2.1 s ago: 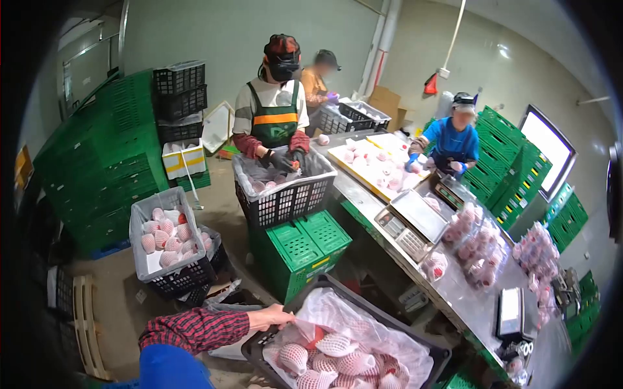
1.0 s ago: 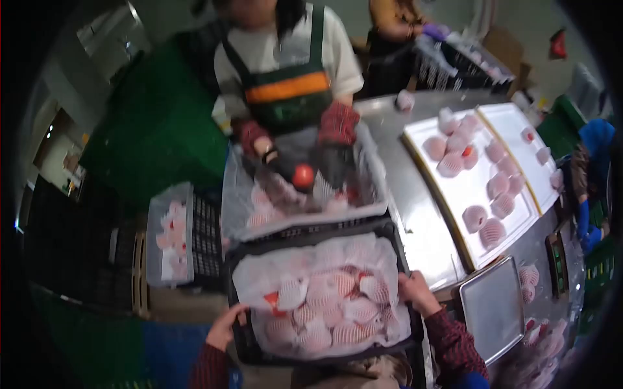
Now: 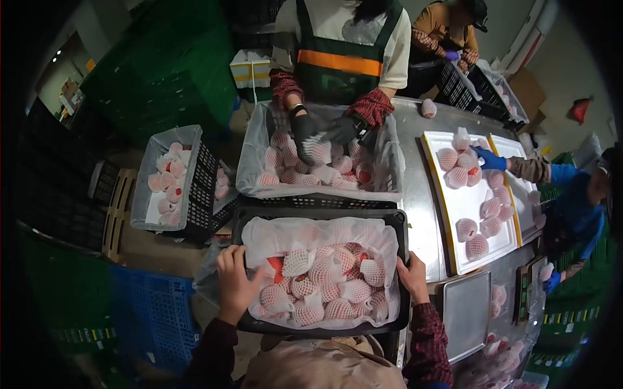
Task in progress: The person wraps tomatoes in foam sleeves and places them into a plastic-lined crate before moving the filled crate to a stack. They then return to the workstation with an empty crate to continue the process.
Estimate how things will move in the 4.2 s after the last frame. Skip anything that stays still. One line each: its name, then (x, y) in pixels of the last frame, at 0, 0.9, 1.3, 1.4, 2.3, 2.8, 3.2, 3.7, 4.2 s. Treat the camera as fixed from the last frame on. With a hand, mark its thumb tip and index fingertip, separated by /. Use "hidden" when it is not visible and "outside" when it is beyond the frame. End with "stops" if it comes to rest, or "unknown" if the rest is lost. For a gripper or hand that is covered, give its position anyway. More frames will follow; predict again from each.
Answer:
translucent plastic crate liner: (319, 233) (313, 228) (314, 213) (314, 213) (320, 208) stops
red tomato: (274, 299) (274, 299) (274, 299) (274, 299) (284, 288) (316, 281) (312, 287) (354, 297) (340, 306)
white foam net sleeve: (274, 299) (274, 299) (274, 299) (274, 299) (282, 283) (320, 268) (328, 269) (306, 261) (322, 279)
left hand: (256, 266)/(243, 247) (215, 231)/(216, 218) (231, 211)/(233, 211) (232, 214)/(235, 216) (266, 285)/(273, 270) (304, 299)/(311, 273) (286, 312)/(313, 287) (321, 310)/(316, 274) (331, 334)/(332, 298)
right hand: (399, 258)/(401, 257) (387, 239)/(397, 226) (401, 205)/(399, 213) (402, 206)/(399, 215) (315, 304)/(316, 288) (343, 282)/(344, 283) (335, 283)/(334, 282) (378, 286)/(348, 284) (372, 294)/(349, 296)

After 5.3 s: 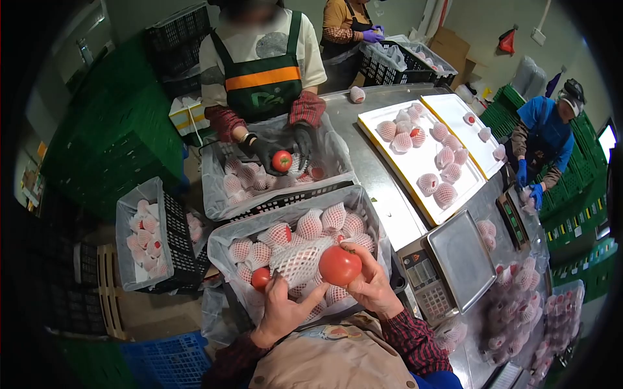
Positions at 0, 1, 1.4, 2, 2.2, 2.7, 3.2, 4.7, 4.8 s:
red tomato: (340, 265) (331, 280) (246, 271) hidden hidden hidden hidden hidden hidden
white foam net sleeve: (298, 263) (309, 262) (253, 265) hidden hidden hidden hidden hidden hidden
red tomato: (261, 278) (261, 278) (261, 278) (261, 278) (264, 279) (273, 280) (304, 288) (342, 272) (341, 272)
left hand: (321, 288)/(309, 265) (299, 300)/(309, 265) (235, 279)/(221, 262) (213, 266)/(211, 259) (267, 285)/(256, 267) (255, 273)/(270, 269) (276, 273)/(314, 297) (276, 280)/(272, 279) (260, 273)/(253, 269)
right hand: (350, 286)/(343, 245) (334, 265)/(320, 260) (281, 308)/(284, 307) (328, 266)/(328, 270) (334, 269)/(333, 273) (316, 287)/(315, 271) (299, 311)/(294, 264) (337, 282)/(331, 257) (335, 284)/(331, 258)

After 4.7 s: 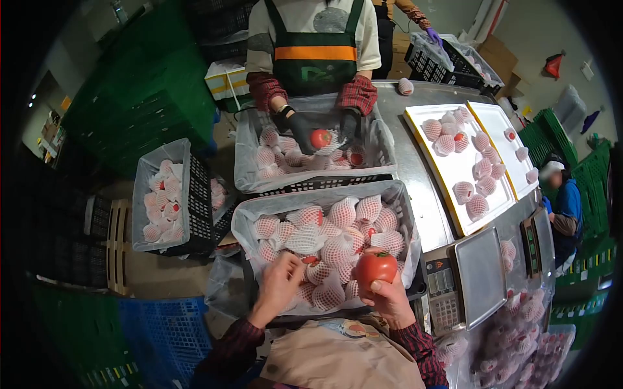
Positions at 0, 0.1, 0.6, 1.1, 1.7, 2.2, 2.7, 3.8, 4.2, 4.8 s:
red tomato: (376, 271) (374, 271) (359, 280) (343, 289) (349, 291) (349, 295) (346, 273) (378, 269) (463, 212) (492, 202)
white foam net sleeve: (306, 239) (306, 239) (313, 240) (316, 261) (315, 263) (323, 258) (334, 255) (376, 266) (463, 210) (492, 202)
left hand: (303, 267)/(298, 265) (287, 257)/(279, 251) (313, 245)/(305, 236) (311, 259)/(307, 250) (317, 263)/(318, 259) (320, 260)/(319, 254) (348, 286)/(339, 256) (352, 288)/(353, 263) (327, 265)/(329, 249) (341, 262)/(340, 238)
right hand: (374, 283)/(369, 255) (371, 284)/(368, 255) (346, 300)/(353, 263) (333, 310)/(340, 264) (340, 307)/(345, 270) (337, 310)/(345, 266) (337, 287)/(359, 245) (366, 269)/(364, 250) (458, 214)/(457, 208) (386, 239)/(379, 237)

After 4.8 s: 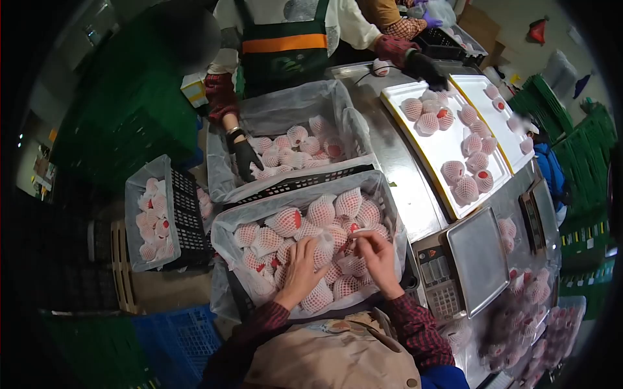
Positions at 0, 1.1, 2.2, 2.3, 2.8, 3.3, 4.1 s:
red tomato: (319, 250) (299, 269) (336, 274) (335, 273) (320, 288) (335, 269) (424, 121)
white foam net sleeve: (319, 250) (304, 250) (311, 265) (307, 265) (321, 264) (335, 267) (424, 121)
left hand: (321, 264)/(316, 241) (304, 274)/(306, 251) (327, 290)/(315, 259) (328, 291)/(315, 257) (311, 293)/(313, 253) (338, 286)/(335, 256) (291, 239)/(285, 209)
right hand: (363, 239)/(355, 236) (326, 271)/(336, 248) (365, 253)/(331, 265) (362, 255)/(334, 266) (350, 262)/(352, 257) (357, 253)/(342, 244) (365, 227)/(359, 220)

